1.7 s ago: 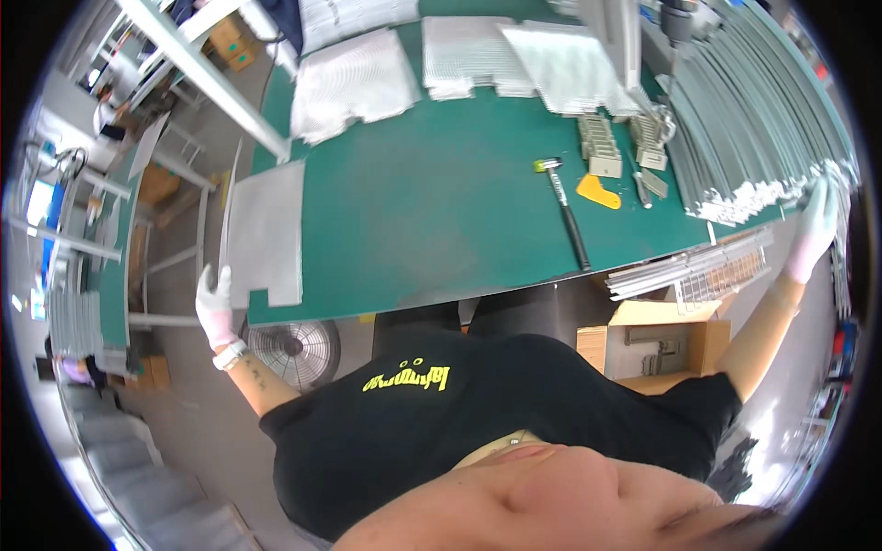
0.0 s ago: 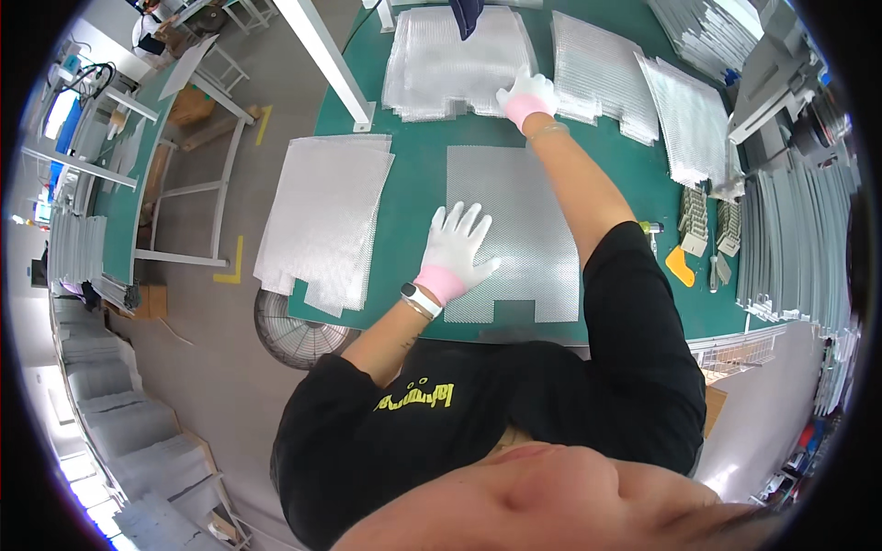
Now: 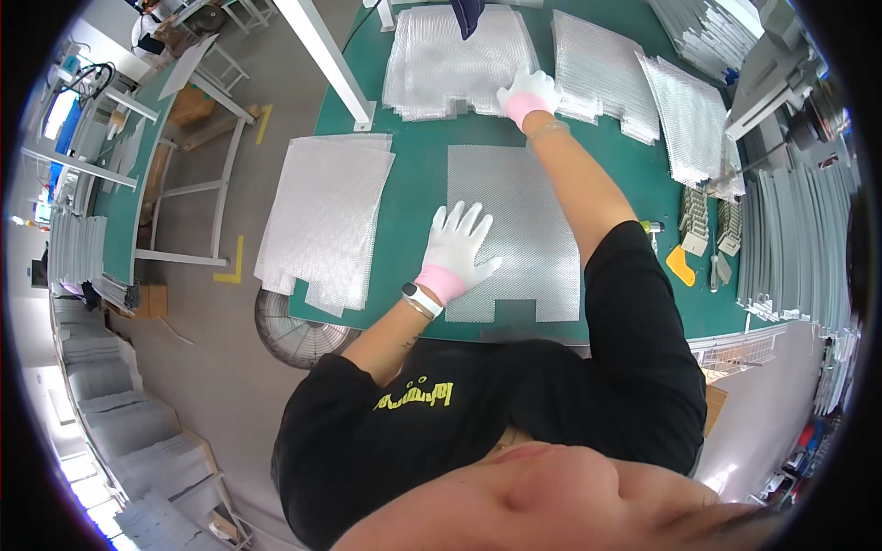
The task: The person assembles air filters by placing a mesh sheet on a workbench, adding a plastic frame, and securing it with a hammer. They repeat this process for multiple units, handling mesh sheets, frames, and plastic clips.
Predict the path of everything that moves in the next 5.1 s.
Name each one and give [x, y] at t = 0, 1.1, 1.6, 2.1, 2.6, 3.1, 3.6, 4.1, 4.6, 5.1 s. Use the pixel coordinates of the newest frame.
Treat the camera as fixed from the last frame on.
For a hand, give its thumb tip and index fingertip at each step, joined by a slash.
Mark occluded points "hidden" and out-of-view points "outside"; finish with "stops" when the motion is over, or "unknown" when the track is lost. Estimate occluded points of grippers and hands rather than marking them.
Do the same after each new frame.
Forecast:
notched metal mesh sheet: [458, 61] [518, 223] [515, 231] [514, 230] [514, 231] [514, 229] [514, 227] [517, 226] [523, 237] [523, 237]
notched corrugated mesh sheet: [604, 72] [604, 72] [604, 72] [604, 72] [604, 72] [610, 77] [661, 64] [656, 55] [535, 146] [526, 234]
left hand: [495, 258]/[486, 214] [466, 275]/[426, 228] [468, 263]/[437, 217] [467, 265]/[438, 220] [465, 262]/[450, 219] [466, 264]/[463, 226] [467, 264]/[458, 230] [466, 256]/[460, 227] [496, 193]/[486, 160] [474, 273]/[435, 225]
right hand: [508, 91]/[528, 71] [569, 288]/[582, 257] [562, 277]/[574, 248] [560, 279]/[572, 252] [566, 276]/[573, 252] [577, 97]/[575, 86] [681, 60]/[687, 40] [659, 61]/[663, 40] [528, 256]/[514, 231] [577, 279]/[601, 235]

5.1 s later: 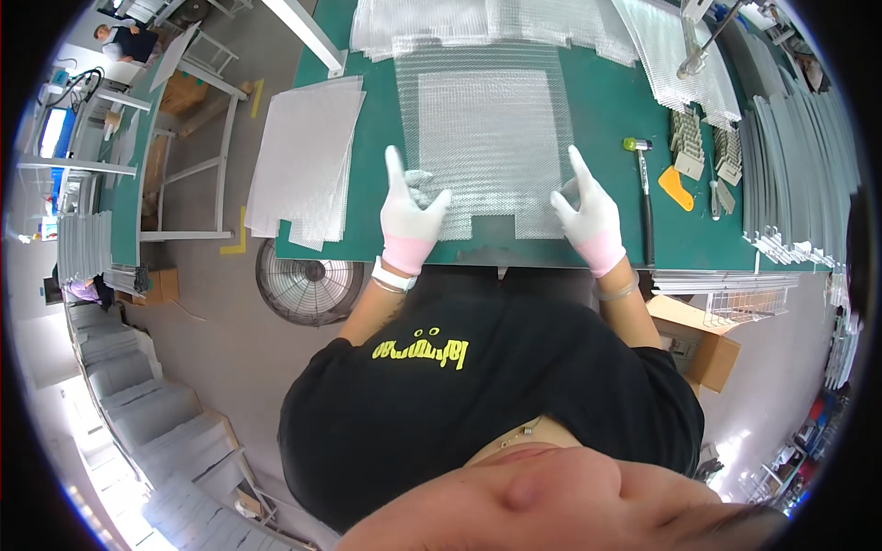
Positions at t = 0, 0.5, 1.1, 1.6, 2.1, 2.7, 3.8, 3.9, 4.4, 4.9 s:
notched metal mesh sheet: [418, 19] [418, 19] [418, 19] [418, 19] outside outside [486, 143] [486, 147] stops
left hand: [447, 194]/[402, 150] [451, 197]/[426, 159] [451, 197]/[428, 160] [438, 123]/[424, 104] [406, 17]/[376, 10] [322, 6]/outside [439, 199]/[414, 169] [439, 199]/[415, 170] [441, 200]/[417, 172] [435, 199]/[409, 171]
right hand: [556, 194]/[575, 146] [545, 199]/[559, 165] [544, 201]/[555, 171] [542, 190]/[541, 161] unknown

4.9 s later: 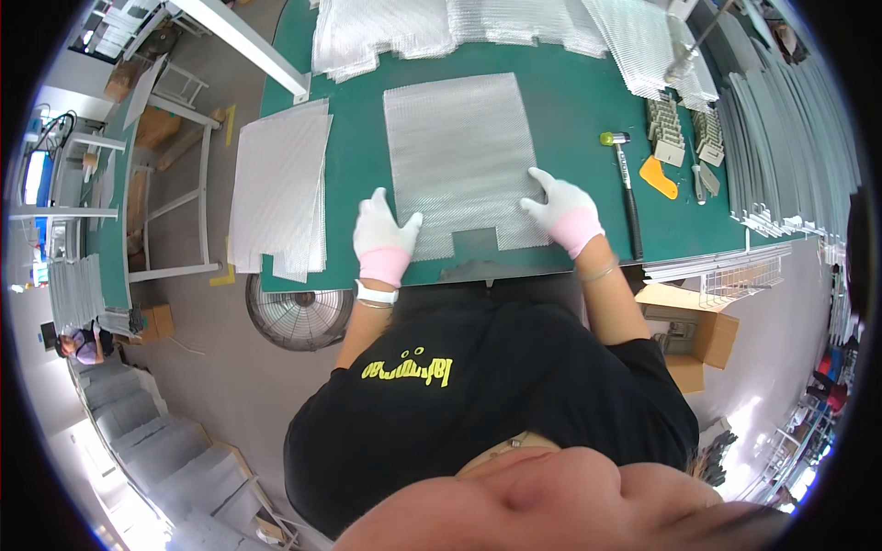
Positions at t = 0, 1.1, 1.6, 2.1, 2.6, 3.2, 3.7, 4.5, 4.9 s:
notched diamond mesh sheet: [280, 189] [417, 130] [463, 160] [462, 165] [469, 162] [476, 202] stops
gray plastic latch clip: [670, 153] [670, 153] [670, 153] [670, 153] [670, 157] [569, 236] [492, 300] [491, 293] [487, 300]
left hand: [415, 216]/[386, 190] [416, 190]/[404, 157] [435, 219]/[407, 181] [434, 221]/[409, 185] [431, 217]/[429, 178] [484, 320]/[490, 316] [456, 276]/[468, 277] [466, 282]/[476, 277] [477, 285]/[485, 292]
right hand: [533, 191]/[545, 162] [527, 207]/[564, 144] [529, 207]/[553, 158] [523, 210]/[540, 169] [637, 147]/[637, 130] [575, 241]/[580, 220] [500, 288]/[484, 281] [492, 284]/[493, 296] [518, 272]/[505, 279]

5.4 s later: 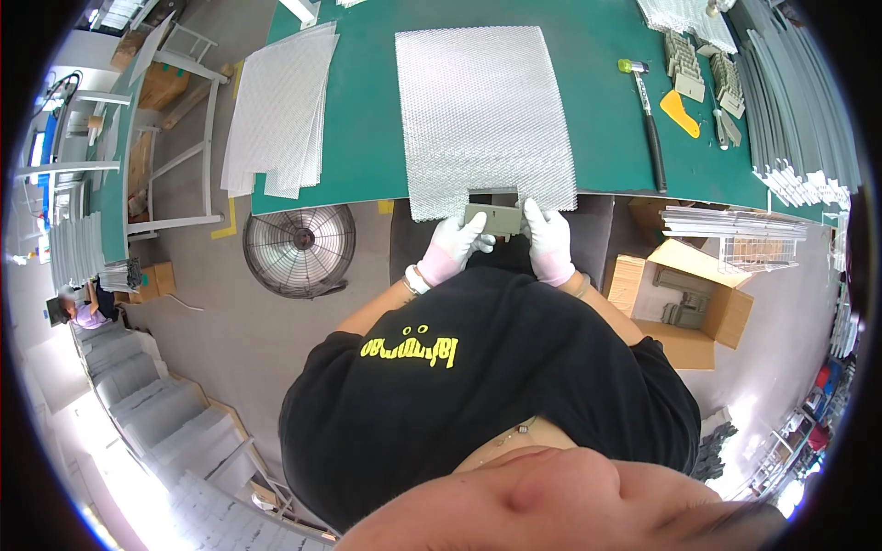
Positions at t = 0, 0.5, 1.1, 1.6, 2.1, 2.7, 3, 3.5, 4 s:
notched diamond mesh sheet: [485, 118] [488, 112] [516, 145] [518, 143] [527, 115] [519, 76] stops
gray plastic latch clip: [492, 220] [509, 205] [555, 232] [563, 228] [540, 190] [511, 140] stops
foldable aluminum frame strip: hidden hidden hidden hidden hidden [730, 233] [699, 231] [537, 190] [493, 290]
left hand: [479, 213]/[490, 217] [493, 218]/[502, 202] [552, 214]/[570, 181] [547, 213]/[564, 182] [524, 163]/[548, 147] [553, 237]/[565, 214] [586, 254]/[598, 217] [249, 157]/[289, 136] [404, 106]/[427, 100]
right hand: [527, 199]/[517, 214] [505, 209]/[486, 215] [567, 213]/[557, 214] [560, 211]/[555, 208] [515, 213]/[504, 209] [678, 227]/[674, 235] [617, 217]/[601, 227] [752, 250]/[741, 227] [681, 72]/[674, 80]

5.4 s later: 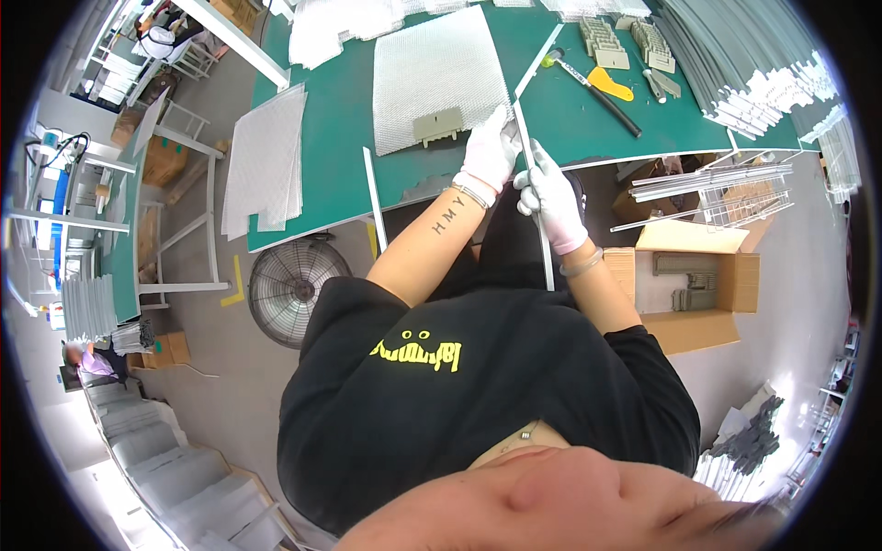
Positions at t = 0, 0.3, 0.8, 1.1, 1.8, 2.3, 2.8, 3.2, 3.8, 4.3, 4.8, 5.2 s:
notched diamond mesh sheet: [440, 80] [439, 78] [444, 82] [442, 87] [437, 74] [379, 42] outside outside outside outside outside outside
gray plastic latch clip: [438, 125] [437, 123] [446, 125] [450, 132] [452, 125] [400, 164] [333, 86] [417, 6] [448, 54] [447, 52] [451, 55] [457, 83]
foldable aluminum frame strip: [542, 234] [544, 235] [547, 245] [559, 231] [558, 222] [540, 232] [444, 192] [438, 112] [445, 124] [435, 121] [431, 116] [449, 125]
left hand: [493, 110]/[510, 104] [508, 116]/[517, 109] [510, 116]/[519, 113] [497, 159]/[509, 145] [382, 139]/[375, 115] [295, 200]/[295, 182] [226, 157]/[205, 138] [290, 36]/[287, 21] [351, 69]/[343, 51] [314, 38]/[316, 28] [340, 43]/[336, 30] [371, 82]/[367, 65]
right hand: [533, 167]/[529, 145] [533, 171]/[531, 147] [525, 157]/[527, 133] [508, 113]/[511, 106] [526, 114]/[520, 110] [495, 136]/[493, 122] [464, 32]/[498, 42] outside/[546, 2] [539, 33]/[536, 22] [552, 4]/[560, 9] outside/[565, 14] [533, 41]/[533, 36]

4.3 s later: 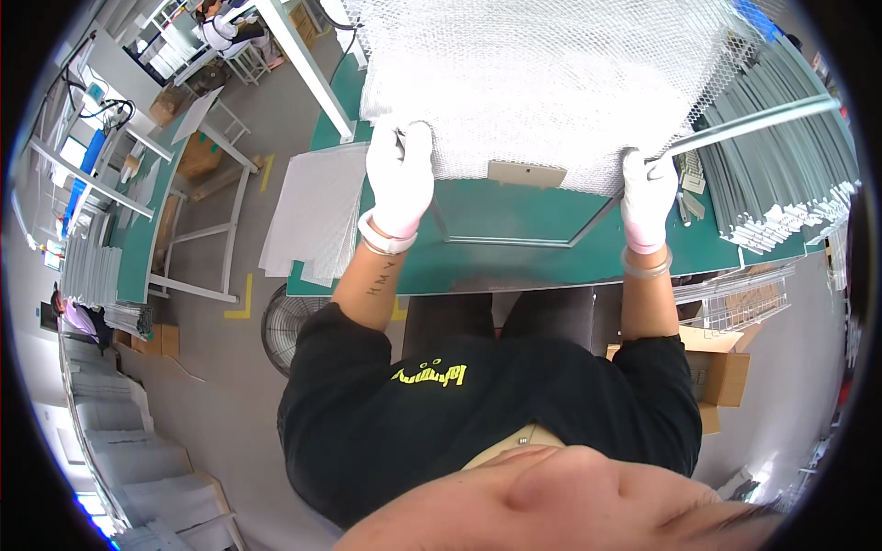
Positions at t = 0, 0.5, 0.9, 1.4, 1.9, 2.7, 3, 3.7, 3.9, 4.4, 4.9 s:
notched diamond mesh sheet: [540, 80] [539, 83] [525, 98] [523, 127] [516, 173] [523, 318] [523, 313] [517, 164] [522, 175] [523, 301] [523, 306]
gray plastic latch clip: [526, 174] [528, 176] [521, 194] [514, 210] [510, 228] [519, 239] [513, 235] [509, 222] [513, 213] [511, 227] [512, 231]
foldable aluminum frame strip: [509, 242] [506, 237] [510, 236] [508, 228] [508, 232] [514, 230] [509, 227] [509, 228] [513, 216] [508, 220] [509, 223]
left hand: [416, 130]/[419, 119] [438, 143]/[438, 128] [450, 178]/[448, 159] [434, 135]/[426, 126] [440, 176]/[437, 156] [484, 298]/[502, 265] [496, 273]/[508, 249] [440, 134]/[429, 119] [435, 158]/[434, 147] [464, 309]/[484, 290] [448, 241]/[458, 236]
right hand: [624, 150]/[630, 154] [624, 146]/[632, 160] [596, 170]/[595, 163] [618, 137]/[626, 151] [598, 173]/[598, 159] [633, 352]/[639, 335] [628, 343]/[641, 321] [563, 200]/[591, 172] [642, 146]/[633, 141] [653, 354]/[653, 307] [643, 373]/[649, 323]

